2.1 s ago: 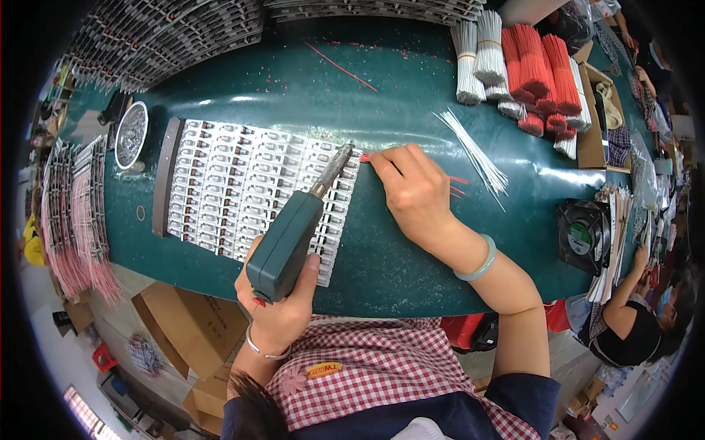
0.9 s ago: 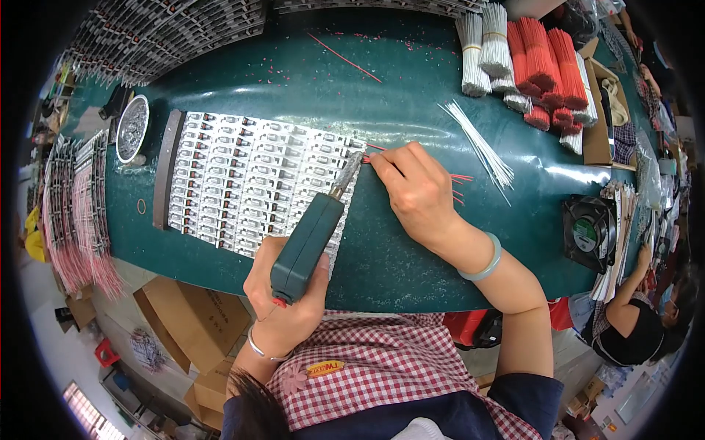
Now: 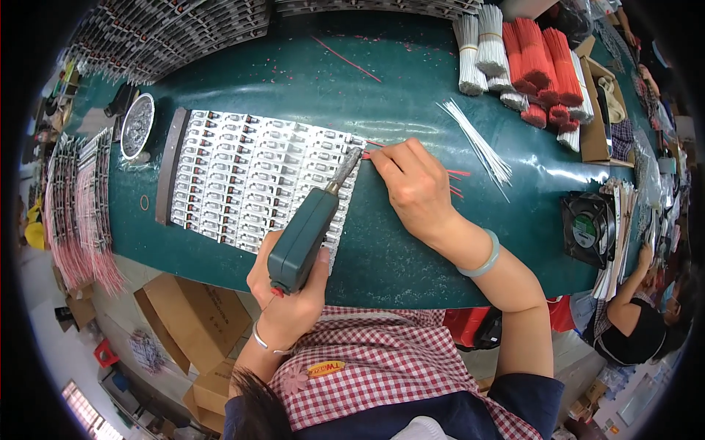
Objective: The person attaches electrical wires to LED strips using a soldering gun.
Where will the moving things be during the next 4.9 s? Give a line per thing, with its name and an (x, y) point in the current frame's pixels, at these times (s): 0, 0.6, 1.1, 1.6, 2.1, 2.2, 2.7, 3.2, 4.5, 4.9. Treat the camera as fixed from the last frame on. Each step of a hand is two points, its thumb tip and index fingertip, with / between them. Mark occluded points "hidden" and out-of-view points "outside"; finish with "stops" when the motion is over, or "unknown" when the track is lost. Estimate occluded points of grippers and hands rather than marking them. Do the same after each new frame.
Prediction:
green soldering gun: (308, 225) (295, 237) (297, 241) (311, 240) (293, 244) (295, 245) (301, 249) (309, 251) (308, 260) (294, 267)
small bunch of red wires: (412, 166) (413, 169) (407, 180) (410, 182) (411, 185) (409, 184) (406, 194) (406, 198) (405, 219) (405, 223)
left hand: (321, 255)/(308, 242) (315, 262)/(301, 245) (314, 267)/(301, 251) (318, 266)/(309, 255) (311, 267)/(299, 254) (312, 271)/(300, 256) (314, 274)/(301, 259) (318, 275)/(307, 264) (320, 283)/(309, 274) (310, 289)/(300, 280)
right hand: (389, 169)/(382, 156) (388, 167)/(380, 156) (383, 177)/(378, 164) (382, 179)/(380, 170) (385, 178)/(377, 165) (386, 178)/(376, 165) (384, 187)/(376, 174) (379, 189)/(376, 178) (376, 198)/(371, 186) (379, 199)/(372, 186)

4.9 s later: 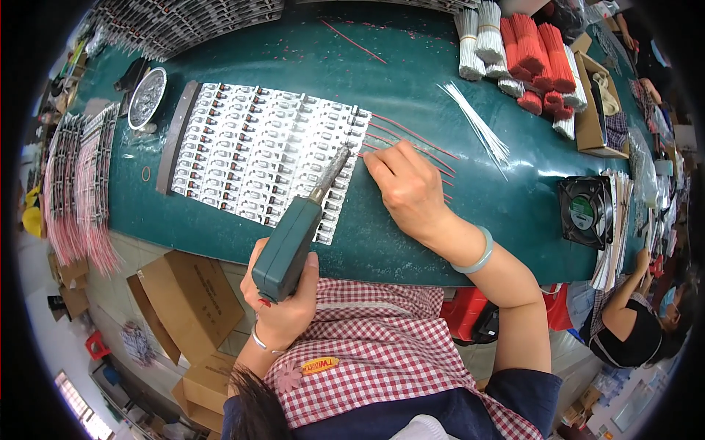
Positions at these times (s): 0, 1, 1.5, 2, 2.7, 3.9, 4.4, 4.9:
green soldering gun: (294, 234) (301, 237) (305, 240) (266, 231) (255, 231) (299, 250) (280, 243) (227, 215)
small bunch of red wires: (410, 173) (406, 178) (405, 180) (398, 160) stops
single red wire: (355, 42) (355, 42) (355, 42) (355, 42) (347, 85) (395, 199) (398, 197) (390, 201)
bundle of red wires: (529, 45) (529, 45) (529, 45) (529, 45) (529, 45) (529, 45) (529, 45) (510, 37)
left hand: (309, 259)/(300, 247) (314, 263)/(304, 251) (315, 265)/(307, 256) (290, 255)/(273, 236) (278, 254)/(260, 235) (309, 271)/(299, 262) (300, 270)/(286, 256) (254, 239)/(235, 212)

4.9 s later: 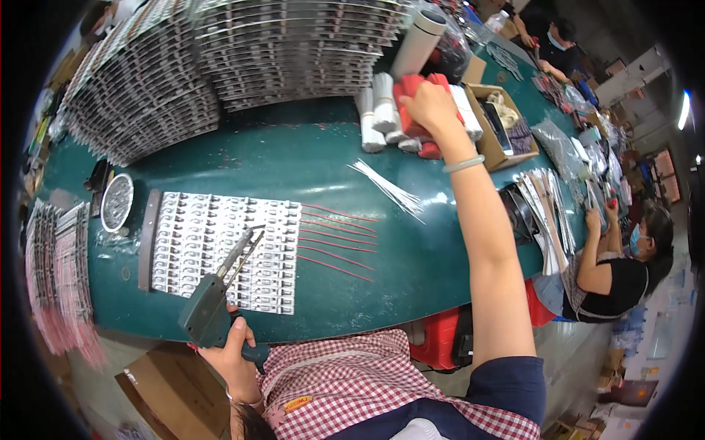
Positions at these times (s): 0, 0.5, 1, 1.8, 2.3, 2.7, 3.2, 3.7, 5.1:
green soldering gun: (210, 300) (100, 307) (127, 266) (124, 257) stops
bundle of red wires: (416, 99) (444, 98) (431, 162) (354, 229) (381, 237) (358, 247) (317, 159) (284, 138) (279, 143)
left hand: (236, 317)/(216, 297) (105, 304)/(108, 299) (130, 271)/(139, 274) (219, 256)/(214, 248) (360, 255)/(365, 245) (338, 237)/(333, 233) (216, 239)/(227, 241) (248, 264)/(246, 286) (278, 271)/(278, 285)
right hand: (410, 101)/(418, 100) (441, 98)/(448, 100) (435, 180)/(420, 161) (353, 265)/(332, 228) (370, 266)/(359, 233) (351, 285)/(338, 251) (318, 189)/(317, 155) (291, 153)/(281, 128) (284, 162)/(288, 132)

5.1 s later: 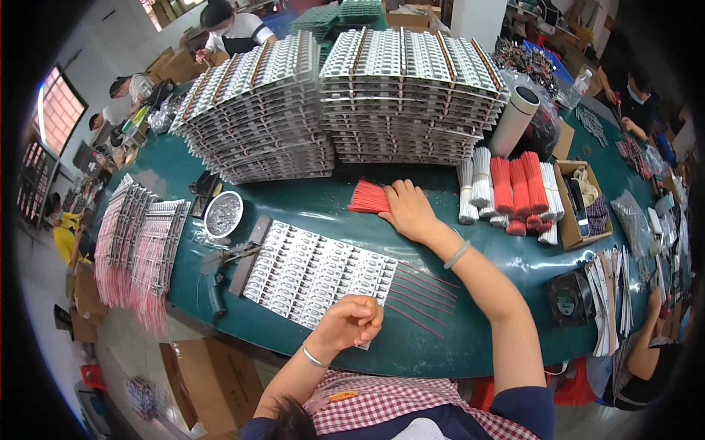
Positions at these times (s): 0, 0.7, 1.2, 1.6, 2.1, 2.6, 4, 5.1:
bundle of red wires: (378, 199) (381, 200) (375, 200) (387, 204) (397, 204) (393, 202) (399, 201) (384, 194)
left hand: (362, 311)/(359, 322) (376, 247)/(383, 248) (386, 205)/(379, 219) (387, 207)/(380, 215) (388, 203)/(388, 203) (385, 194)/(386, 195) (386, 201)/(383, 202) (393, 207)/(388, 195)
right hand: (380, 217)/(387, 190) (383, 214)/(398, 197) (380, 221)/(398, 198) (379, 232)/(404, 204) (359, 217)/(397, 213) (363, 217)/(386, 208) (377, 209)/(392, 205) (390, 198)/(389, 180)

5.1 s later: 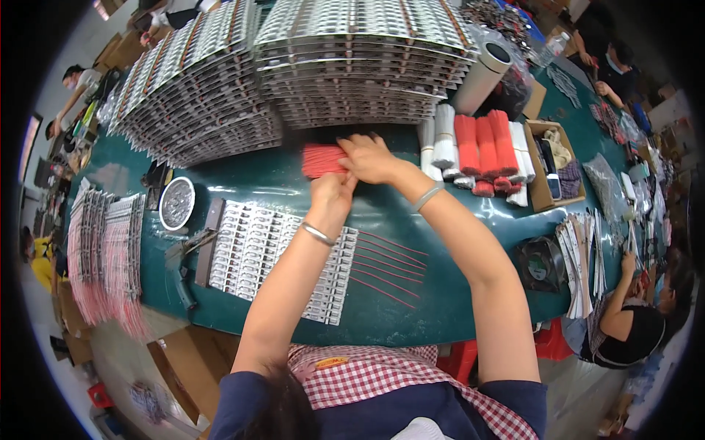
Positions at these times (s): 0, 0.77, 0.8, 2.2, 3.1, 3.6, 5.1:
bundle of red wires: (467, 144) (463, 133) (461, 132) (406, 222) (337, 154) (338, 156) (328, 151)
left hand: (346, 173)/(339, 160) (341, 181)/(346, 176) (345, 182)/(352, 177) (394, 222)/(397, 220) (281, 213)/(281, 229) (312, 226)/(314, 223) (330, 184)/(336, 182)
right hand: (342, 163)/(340, 143) (456, 145)/(462, 136) (455, 145)/(462, 136) (394, 246)/(386, 213) (346, 163)/(335, 137) (347, 170)/(338, 136) (324, 161)/(330, 127)

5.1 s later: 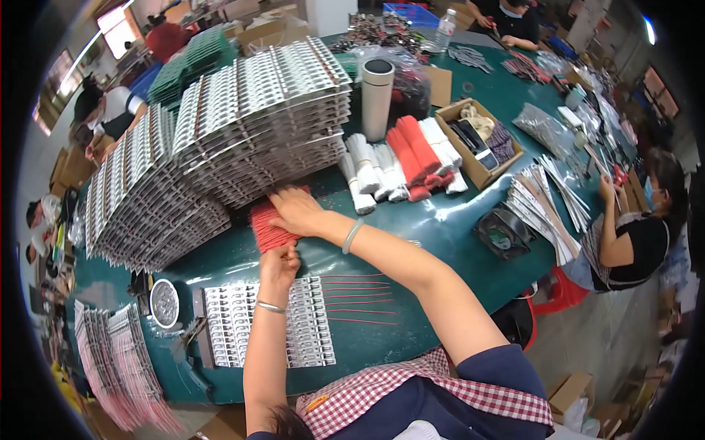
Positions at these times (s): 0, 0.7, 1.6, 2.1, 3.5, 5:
bundle of white wires: (362, 163) (362, 163) (372, 188) (364, 241) (382, 234) (382, 237)
left hand: (287, 244)/(292, 240) (300, 247)/(309, 246) (324, 242)/(331, 240) (357, 253)/(357, 245) (276, 268)/(279, 281) (303, 252)/(312, 258)
right hand: (274, 227)/(268, 195) (386, 159)/(387, 144) (383, 178)/(361, 178) (352, 249)/(340, 232) (387, 241)/(380, 223) (387, 261)/(377, 218)

